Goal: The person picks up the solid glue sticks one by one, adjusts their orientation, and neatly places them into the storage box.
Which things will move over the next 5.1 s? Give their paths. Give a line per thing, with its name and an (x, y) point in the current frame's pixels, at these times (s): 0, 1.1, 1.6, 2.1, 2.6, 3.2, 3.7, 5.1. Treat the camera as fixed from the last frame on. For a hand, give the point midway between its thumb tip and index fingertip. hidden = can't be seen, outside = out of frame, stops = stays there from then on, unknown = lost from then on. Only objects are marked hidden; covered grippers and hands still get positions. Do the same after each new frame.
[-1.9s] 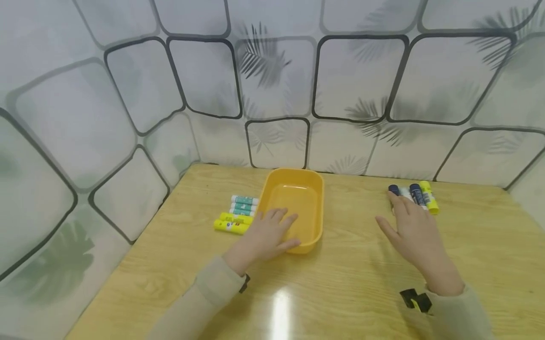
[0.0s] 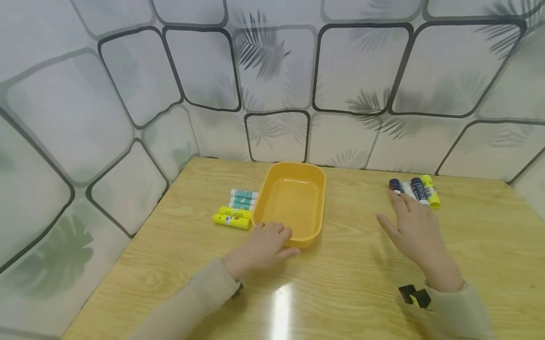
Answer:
orange plastic storage box: (290, 204) (301, 207) (306, 212) (308, 215) (311, 213) (318, 206) (315, 208) (311, 209)
left hand: (294, 245) (282, 243) (279, 246) (276, 246) (277, 245) (279, 232) (287, 231) (286, 233)
right hand: (382, 202) (378, 205) (365, 210) (348, 218) (348, 223) (350, 227) (340, 235) (335, 237)

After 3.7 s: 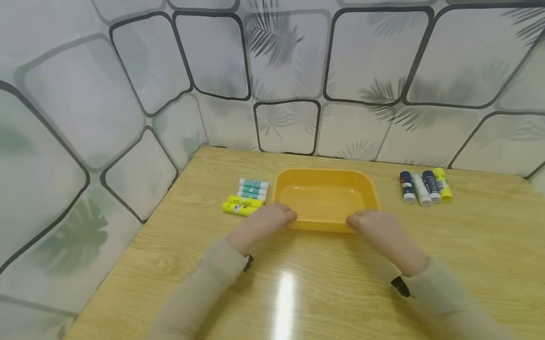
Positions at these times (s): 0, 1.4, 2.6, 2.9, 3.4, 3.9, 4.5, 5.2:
right hand: (349, 227) (344, 229) (345, 231) (345, 231) (349, 234) (351, 234) (352, 229) (386, 194)

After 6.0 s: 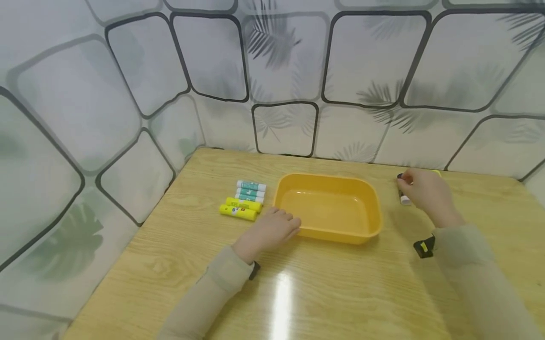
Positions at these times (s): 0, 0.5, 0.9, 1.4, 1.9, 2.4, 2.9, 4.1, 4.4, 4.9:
right hand: (400, 180) (405, 189) (404, 193) (404, 194) (401, 196) stops

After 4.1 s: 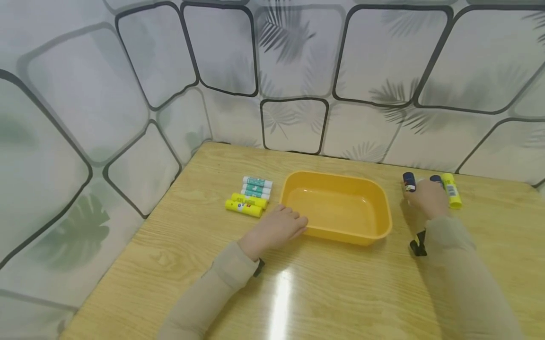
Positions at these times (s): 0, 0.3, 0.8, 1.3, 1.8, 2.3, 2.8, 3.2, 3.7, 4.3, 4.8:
dark blue glue stick: (410, 188) (410, 188) (408, 186) (404, 183) (398, 182) (383, 184) (368, 192) (360, 199) (355, 206) (354, 208) (353, 210)
right hand: (411, 196) (410, 197) (409, 198) (406, 196) (399, 197) (385, 200) (373, 209) (365, 213) (361, 218) stops

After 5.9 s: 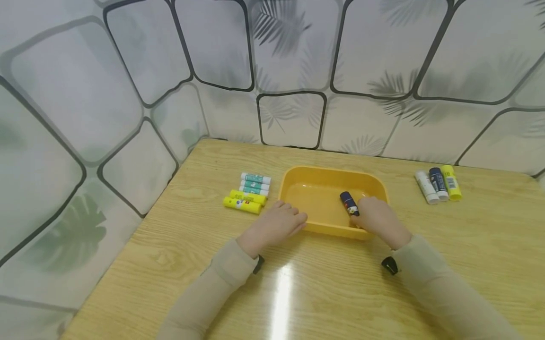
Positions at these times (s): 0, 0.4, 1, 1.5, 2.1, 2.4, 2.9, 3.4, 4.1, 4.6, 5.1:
dark blue glue stick: (351, 206) (351, 206) (351, 206) (352, 206) (355, 207) (362, 207) (366, 209) (368, 208) hidden hidden hidden
right hand: (357, 220) (356, 219) (354, 216) (352, 206) (355, 208) (360, 206) (365, 207) (364, 210) (365, 208) (364, 207) (365, 204)

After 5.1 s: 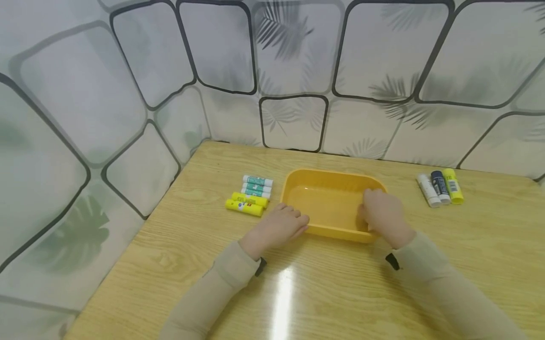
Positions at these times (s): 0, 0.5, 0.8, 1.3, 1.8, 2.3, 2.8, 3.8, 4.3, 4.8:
right hand: (367, 206) (376, 198) (382, 194) (397, 186) (407, 182) (407, 171) (410, 171) (421, 191) (427, 192) (426, 194)

